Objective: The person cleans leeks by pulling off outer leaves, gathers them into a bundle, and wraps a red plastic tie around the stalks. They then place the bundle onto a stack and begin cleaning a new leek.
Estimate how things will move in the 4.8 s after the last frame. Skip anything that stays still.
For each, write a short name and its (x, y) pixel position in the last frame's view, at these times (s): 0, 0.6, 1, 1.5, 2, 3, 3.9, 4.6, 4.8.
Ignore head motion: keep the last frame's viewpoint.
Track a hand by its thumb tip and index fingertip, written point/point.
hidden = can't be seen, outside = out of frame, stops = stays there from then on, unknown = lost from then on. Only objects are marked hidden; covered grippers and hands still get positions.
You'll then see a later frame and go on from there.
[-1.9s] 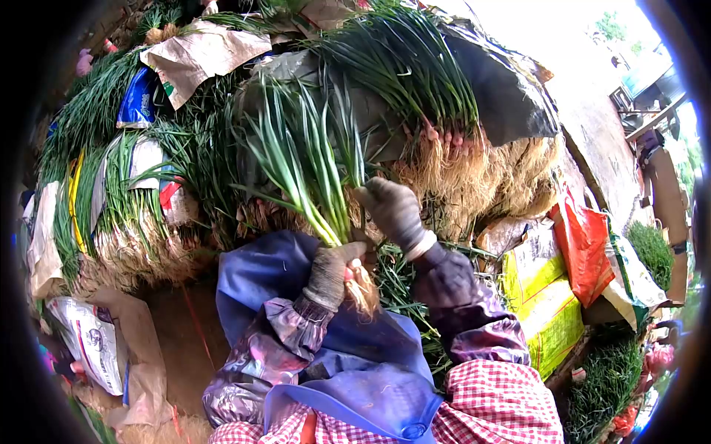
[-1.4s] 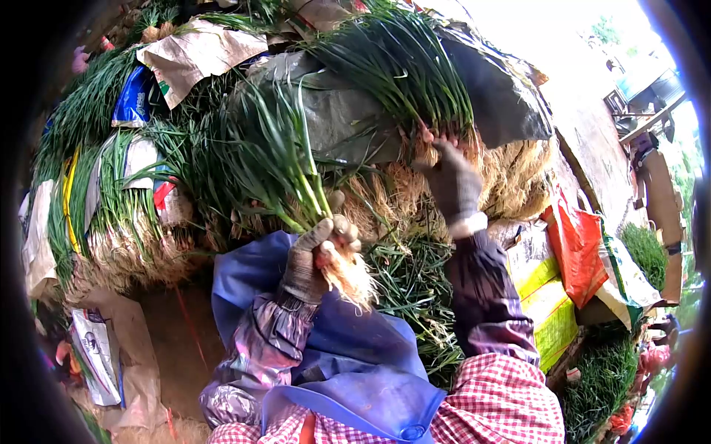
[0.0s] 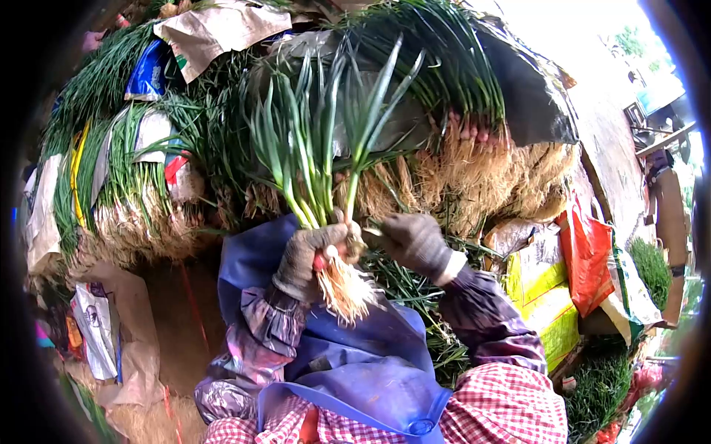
bundle of green leeks: (313, 198) (319, 193) (312, 176) (342, 169) (331, 180) (327, 183) (328, 168) (320, 177) (324, 176)
single green leek: (354, 178) (359, 165) (352, 147) hidden hidden hidden hidden hidden hidden
single green leek: hidden hidden hidden (466, 95) (377, 152) (362, 167) (367, 150) hidden hidden
left hand: (342, 228)/(347, 221) (355, 225)/(354, 216) (364, 212)/(357, 195) (382, 195)/(385, 192) (372, 213)/(374, 208) (351, 214)/(367, 225) (363, 217)/(369, 215) (353, 219)/(364, 221) (359, 222)/(364, 232)
right hand: (383, 239)/(386, 232) (411, 294)/(419, 283) (437, 205)/(440, 200) (453, 116)/(470, 115) (399, 155)/(401, 127) (363, 150)/(359, 161) (372, 186)/(381, 182) (363, 166)/(359, 170) (377, 154)/(368, 164)

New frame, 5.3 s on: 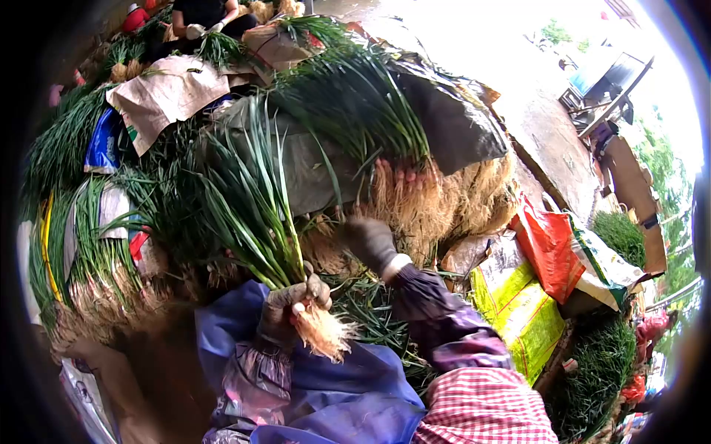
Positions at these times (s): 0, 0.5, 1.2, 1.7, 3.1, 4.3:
single green leek: hidden (353, 151) (335, 217) (305, 226) hidden hidden
single green leek: hidden hidden hidden hidden (357, 191) (310, 225)
left hand: (302, 288)/(314, 268) (312, 276)/(322, 282) (315, 274)/(321, 273) (313, 286)/(318, 286) (305, 267)/(316, 264) (313, 275)/(318, 281)
right hand: (354, 226)/(363, 231) (354, 185)/(364, 184) (334, 253)/(331, 244) (312, 249)/(314, 242) (360, 233)/(372, 233) (313, 247)/(316, 248)

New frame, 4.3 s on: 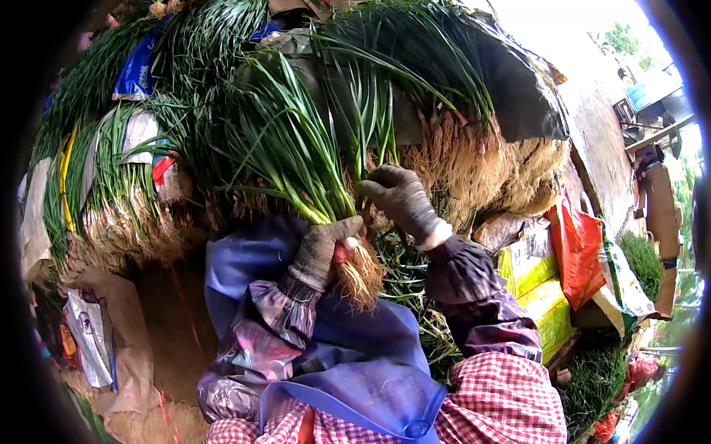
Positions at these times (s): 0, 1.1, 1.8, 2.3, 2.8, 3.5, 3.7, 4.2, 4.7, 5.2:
single green leek: hidden (429, 87) (434, 91) (332, 179) hidden hidden hidden hidden hidden hidden
left hand: (356, 217)/(359, 225) (342, 215)/(347, 218) (329, 207)/(358, 190) (329, 210)/(346, 224) (351, 227)/(359, 240) (352, 208)/(365, 219) (342, 217)/(358, 223) (350, 219)/(359, 224) (344, 218)/(360, 210) (351, 213)/(366, 224)
right hand: (361, 186)/(363, 188) (345, 198)/(347, 186) (456, 113)/(464, 109) (372, 182)/(369, 151) (392, 168)/(395, 164) (385, 237)/(385, 226) (371, 205)/(358, 179) (390, 145)/(390, 148) (450, 166)/(454, 161) (380, 236)/(380, 227)

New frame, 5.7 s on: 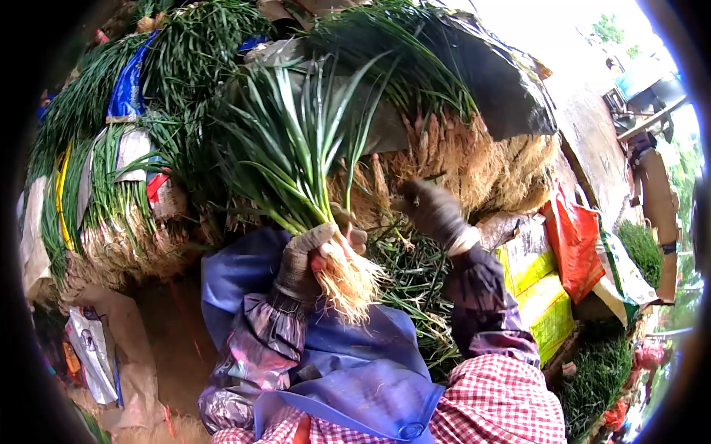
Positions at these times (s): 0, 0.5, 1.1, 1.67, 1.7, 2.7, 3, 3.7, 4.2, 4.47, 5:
single green leek: hidden (444, 112) (382, 147) (341, 183) (344, 184) hidden hidden hidden hidden hidden hidden
left hand: (325, 226)/(339, 210) (325, 223)/(347, 215) (322, 222)/(343, 222) (332, 228)/(349, 232) (333, 229)/(348, 232) (333, 227)/(347, 235) (320, 229)/(340, 230) (315, 223)/(341, 218) (317, 224)/(339, 224) (313, 225)/(341, 226) (317, 224)/(345, 219)
right hand: (402, 187)/(412, 181) (446, 147)/(451, 146) (391, 178)/(401, 176) (366, 238)/(373, 238) (374, 235)/(381, 235) (352, 199)/(358, 195) (385, 182)/(379, 186) (402, 203)/(411, 198) (363, 236)/(363, 233) (362, 195)/(345, 203) (423, 157)/(433, 158)

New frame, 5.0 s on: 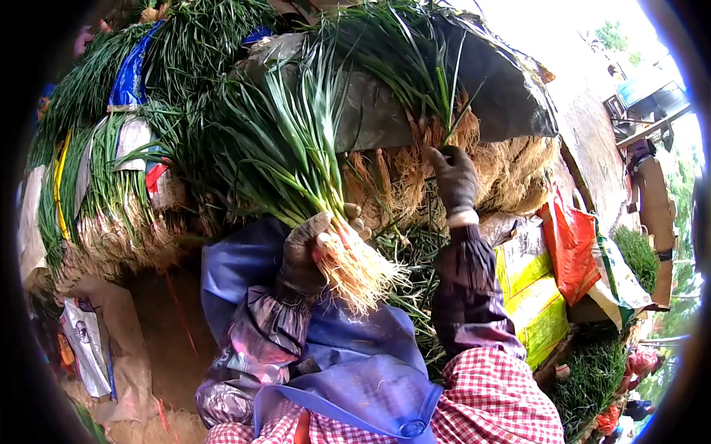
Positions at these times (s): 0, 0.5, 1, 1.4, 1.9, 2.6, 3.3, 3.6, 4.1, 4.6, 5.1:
left hand: (322, 215)/(350, 211) (332, 221)/(349, 236) (320, 222)/(352, 212) (315, 220)/(348, 215) (318, 220)/(345, 218) (313, 225)/(347, 226) (315, 216)/(340, 207) (309, 214)/(343, 205) (315, 205)/(339, 218) (304, 218)/(342, 218) (315, 213)/(343, 208)
right hand: (427, 154)/(437, 156) (354, 196)/(354, 196) (444, 147)/(447, 141) (422, 202)/(429, 195) (367, 230)/(365, 228) (389, 177)/(382, 180) (427, 149)/(437, 142) (450, 109)/(462, 111) (370, 214)/(373, 199) (374, 160)/(363, 162) (375, 163)/(381, 165)

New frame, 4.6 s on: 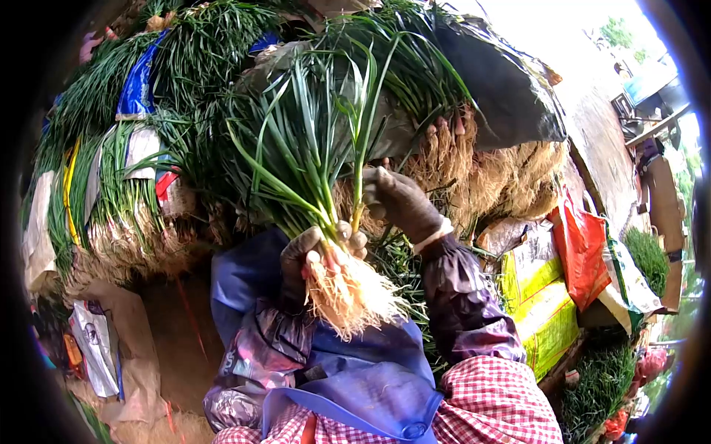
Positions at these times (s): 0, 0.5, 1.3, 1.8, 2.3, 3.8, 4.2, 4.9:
bundle of green leeks: (311, 209) (313, 200) (317, 199) (313, 208) (313, 210) (323, 210) (318, 210) (324, 215)
single green leek: hidden hidden (397, 143) (355, 180) (351, 181) hidden hidden hidden
left hand: (309, 230)/(347, 230) (320, 225)/(348, 220) (312, 221)/(345, 220) (301, 225)/(341, 226) (302, 227)/(340, 224) (319, 233)/(347, 246) (320, 230)/(349, 240) (325, 236)/(352, 241)
right hand: (379, 171)/(368, 172) (381, 173)/(387, 175) (401, 214)/(409, 213) (383, 180)/(385, 177) (455, 113)/(450, 115) (408, 159)/(391, 151) (359, 247)/(358, 229) (356, 220)/(357, 222)

